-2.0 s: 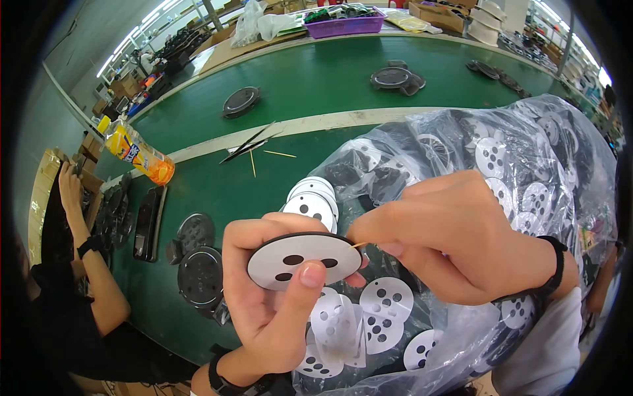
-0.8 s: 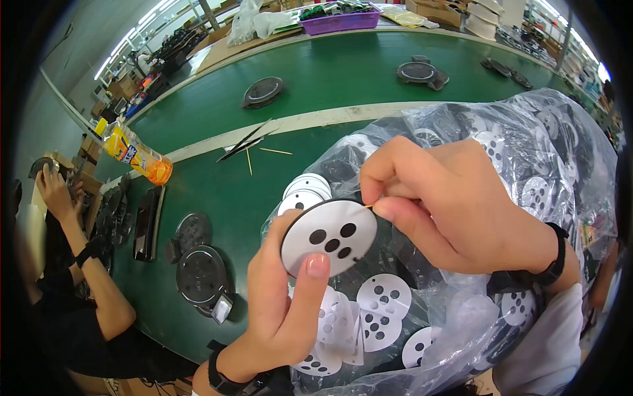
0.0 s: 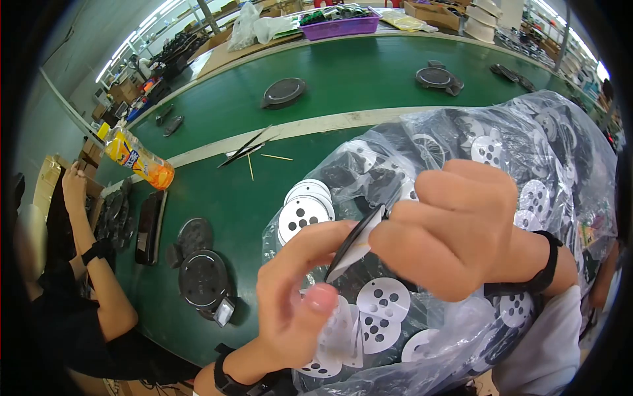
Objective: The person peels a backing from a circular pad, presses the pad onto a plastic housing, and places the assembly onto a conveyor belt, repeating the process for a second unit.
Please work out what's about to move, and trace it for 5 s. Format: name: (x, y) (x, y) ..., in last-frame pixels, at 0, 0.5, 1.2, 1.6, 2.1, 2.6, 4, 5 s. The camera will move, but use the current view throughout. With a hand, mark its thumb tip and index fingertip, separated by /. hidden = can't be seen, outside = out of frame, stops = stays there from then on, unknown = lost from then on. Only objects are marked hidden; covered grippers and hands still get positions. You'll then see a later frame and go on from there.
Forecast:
black circular pad: (354, 241) (267, 211) (299, 227) (342, 271) (360, 233) (355, 234) (349, 232) (343, 217)
white perforated backing paper: (356, 247) (331, 240) (380, 285) stops
smoky plastic housing: (204, 278) (204, 278) (204, 278) (204, 278) (204, 278) (198, 278) (269, 226) (298, 241)
left hand: (337, 273)/(349, 228) (232, 190)/(258, 202) (244, 205)/(285, 203) (289, 235)/(331, 245) (259, 210)/(250, 200) (202, 276)/(195, 245) (274, 230)/(284, 194) (296, 260)/(309, 219)
right hand: (398, 245)/(398, 230) (389, 263)/(373, 254) (379, 211)/(370, 234) (381, 351)/(333, 256) (368, 286)/(340, 209) (366, 261)/(335, 209) (363, 237)/(341, 217) (370, 236)/(347, 220)

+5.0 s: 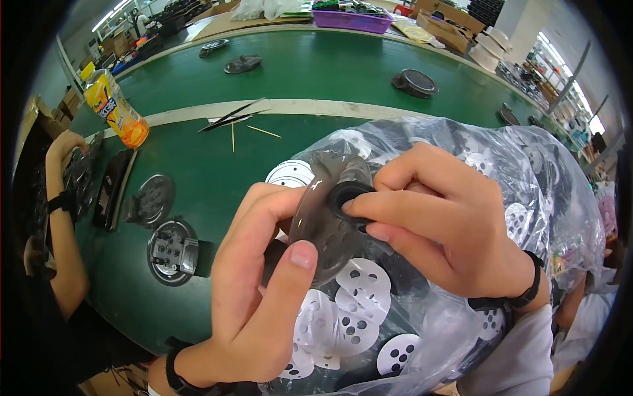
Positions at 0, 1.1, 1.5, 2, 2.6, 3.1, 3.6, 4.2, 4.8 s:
wooden toothpick: hidden hidden hidden (426, 191) (447, 153) (417, 175) (384, 199) (382, 215) (379, 235)
black circular pad: (354, 203) (375, 224) (371, 231) (360, 238) (385, 210) (475, 71) stops
smoky plastic housing: (326, 220) (369, 215) (358, 220) (353, 228) (383, 207) (475, 72) stops
black circular pad: hidden hidden hidden hidden hidden (289, 210) (318, 219) (331, 271) (325, 251)
white perforated backing paper: hidden hidden hidden hidden hidden (290, 210) (323, 218) (336, 275) (332, 255)
left hand: (304, 246)/(315, 198) (333, 289)/(332, 194) (330, 264)/(326, 206) (341, 257)/(324, 206) (317, 210)/(305, 157) (296, 229)/(282, 183) (309, 210)/(306, 186) (334, 273)/(346, 235) (328, 258)/(273, 218)
right hand: (381, 228)/(363, 206) (371, 271)/(388, 212) (370, 258)/(383, 213) (383, 246)/(383, 218) (402, 202)/(399, 205) (415, 152)/(423, 135) (393, 213)/(391, 189) (417, 254)/(385, 224) (419, 232)/(391, 220)

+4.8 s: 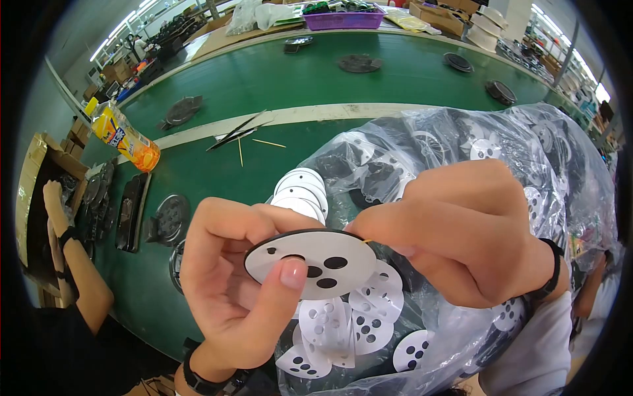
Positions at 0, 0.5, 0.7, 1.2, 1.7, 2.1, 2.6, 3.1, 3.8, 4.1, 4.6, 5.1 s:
wooden toothpick: (367, 241) (371, 232) (369, 240) (364, 261) (365, 263) hidden hidden hidden hidden hidden hidden hidden
black circular pad: (311, 260) (320, 256) (288, 259) (331, 286) (323, 278) (326, 276) (328, 280) (353, 253) (232, 183) (286, 192) (348, 263) (364, 248)
white perforated backing paper: (311, 264) (320, 261) (289, 263) (333, 289) (327, 285) (323, 286) (300, 304) (338, 296) (332, 290) (349, 271) stops
smoky plastic housing: (177, 267) (177, 267) (177, 267) (177, 267) (177, 267) (177, 267) (177, 267) (177, 267) (177, 267) (177, 267) (177, 267) (189, 226)
left hand: (311, 266)/(264, 233) (308, 262)/(264, 238) (301, 260)/(275, 232) (364, 297)/(343, 266) (357, 287)/(349, 261) (350, 284)/(349, 261) (333, 271)/(344, 248) (322, 271)/(352, 254) (183, 171)/(215, 163) (218, 182)/(261, 172) (289, 221)/(296, 188) (239, 201)/(234, 189)
right hand: (408, 234)/(377, 225) (406, 231)/(381, 223) (395, 252)/(376, 247) (391, 249)/(383, 242) (393, 250)/(386, 244) (379, 263)/(384, 243) (362, 283)/(374, 258) (382, 267)/(377, 254) (386, 314)/(356, 305) (399, 205)/(400, 202) (394, 334)/(374, 264) (388, 276)/(344, 208)

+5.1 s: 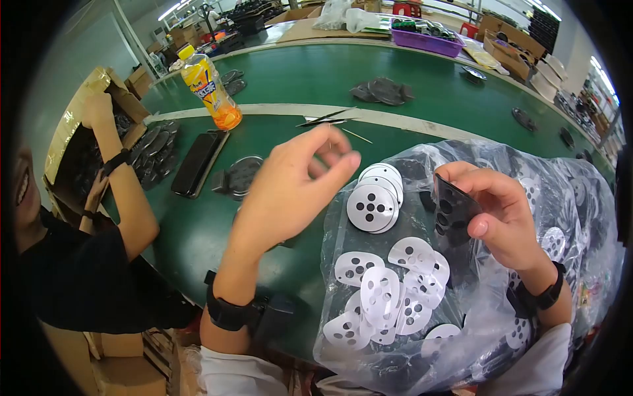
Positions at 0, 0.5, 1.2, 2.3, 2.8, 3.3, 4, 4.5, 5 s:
wooden toothpick: hidden hidden hidden (517, 171) (514, 184) hidden hidden hidden (470, 147)
black circular pad: (454, 218) (457, 191) (466, 177) (462, 187) (458, 193) (434, 211) (423, 219) (412, 57) (412, 57)
smoky plastic housing: (332, 179) (335, 155) (456, 173) (454, 180) (455, 182) (438, 200) (424, 214) (412, 58) (412, 58)
smoky plastic housing: (242, 176) (242, 176) (242, 176) (242, 176) (242, 176) (242, 176) (242, 176) (242, 176) (287, 186)
left hand: (360, 168)/(345, 160) (328, 172)/(331, 146) (425, 234)/(425, 168) (427, 241)/(432, 175) (431, 240)/(433, 175) (430, 225)/(411, 171) (407, 216)/(413, 173) (302, 138)/(301, 119) (286, 183)/(283, 167)
right hand: (466, 240)/(446, 188) (479, 199)/(457, 166) (482, 188)/(475, 161) (465, 218)/(467, 175) (454, 238)/(469, 179) (458, 217)/(454, 183) (458, 209)/(463, 213) (473, 137)/(457, 140) (466, 155)/(446, 166)

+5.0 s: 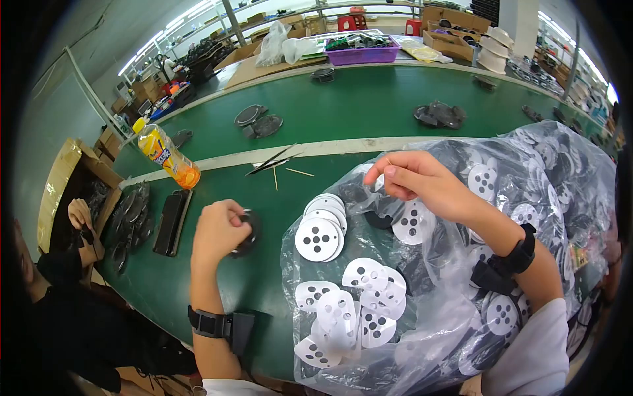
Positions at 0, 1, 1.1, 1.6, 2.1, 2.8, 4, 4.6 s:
wooden toothpick: (390, 161) (395, 220) (396, 223) (365, 238) (367, 237) (370, 236) hidden hidden
black circular pad: hidden (338, 254) (339, 255) (338, 254) (340, 255) (343, 249) (341, 253) (360, 244)
white perforated backing paper: (318, 240) (338, 257) (339, 259) (338, 260) (338, 262) (341, 258) (339, 268) (363, 263)
left hand: (244, 229)/(239, 216) (337, 266)/(339, 239) (338, 267)/(340, 239) (339, 260)/(346, 235) (339, 261)/(347, 236) (343, 261)/(338, 231) (345, 266)/(344, 240) (361, 273)/(355, 236)
right hand: (387, 171)/(370, 186) (378, 231)/(375, 227) (379, 233)/(373, 228) (382, 235)/(382, 231) (374, 245)/(379, 234) (374, 239)/(377, 227) (374, 239)/(371, 231) (387, 253)/(382, 239)

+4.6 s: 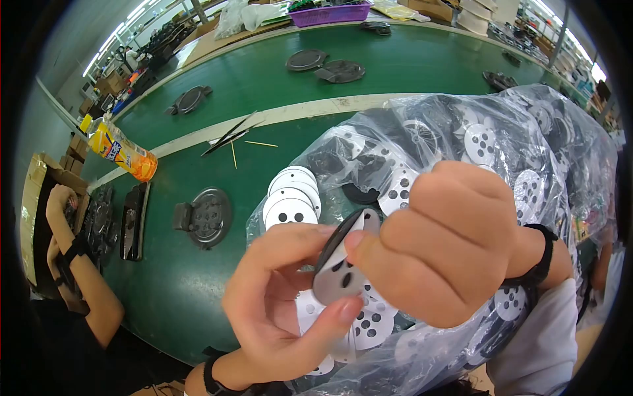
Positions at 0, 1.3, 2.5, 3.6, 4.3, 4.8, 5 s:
wooden toothpick: hidden (382, 159) (356, 206) (371, 146) (408, 136) hidden hidden
black circular pad: (339, 244) (315, 220) (332, 237) (343, 185) (358, 158) (334, 176) (336, 181)
white perforated backing paper: (346, 259) (317, 325) stops
smoky plastic housing: (208, 217) (208, 217) (208, 217) (222, 199) (299, 194) (306, 205) (312, 207)
left hand: (345, 285)/(331, 235) (238, 223)/(258, 218) (285, 219)/(292, 193) (202, 236)/(203, 192) (245, 233)/(290, 218) (267, 253)/(291, 251) (274, 259)/(295, 253)
right hand: (380, 249)/(373, 235) (395, 155)/(356, 183) (360, 262)/(315, 224) (371, 153)/(322, 168) (398, 162)/(339, 142) (378, 198)/(332, 155) (376, 203)/(333, 156)

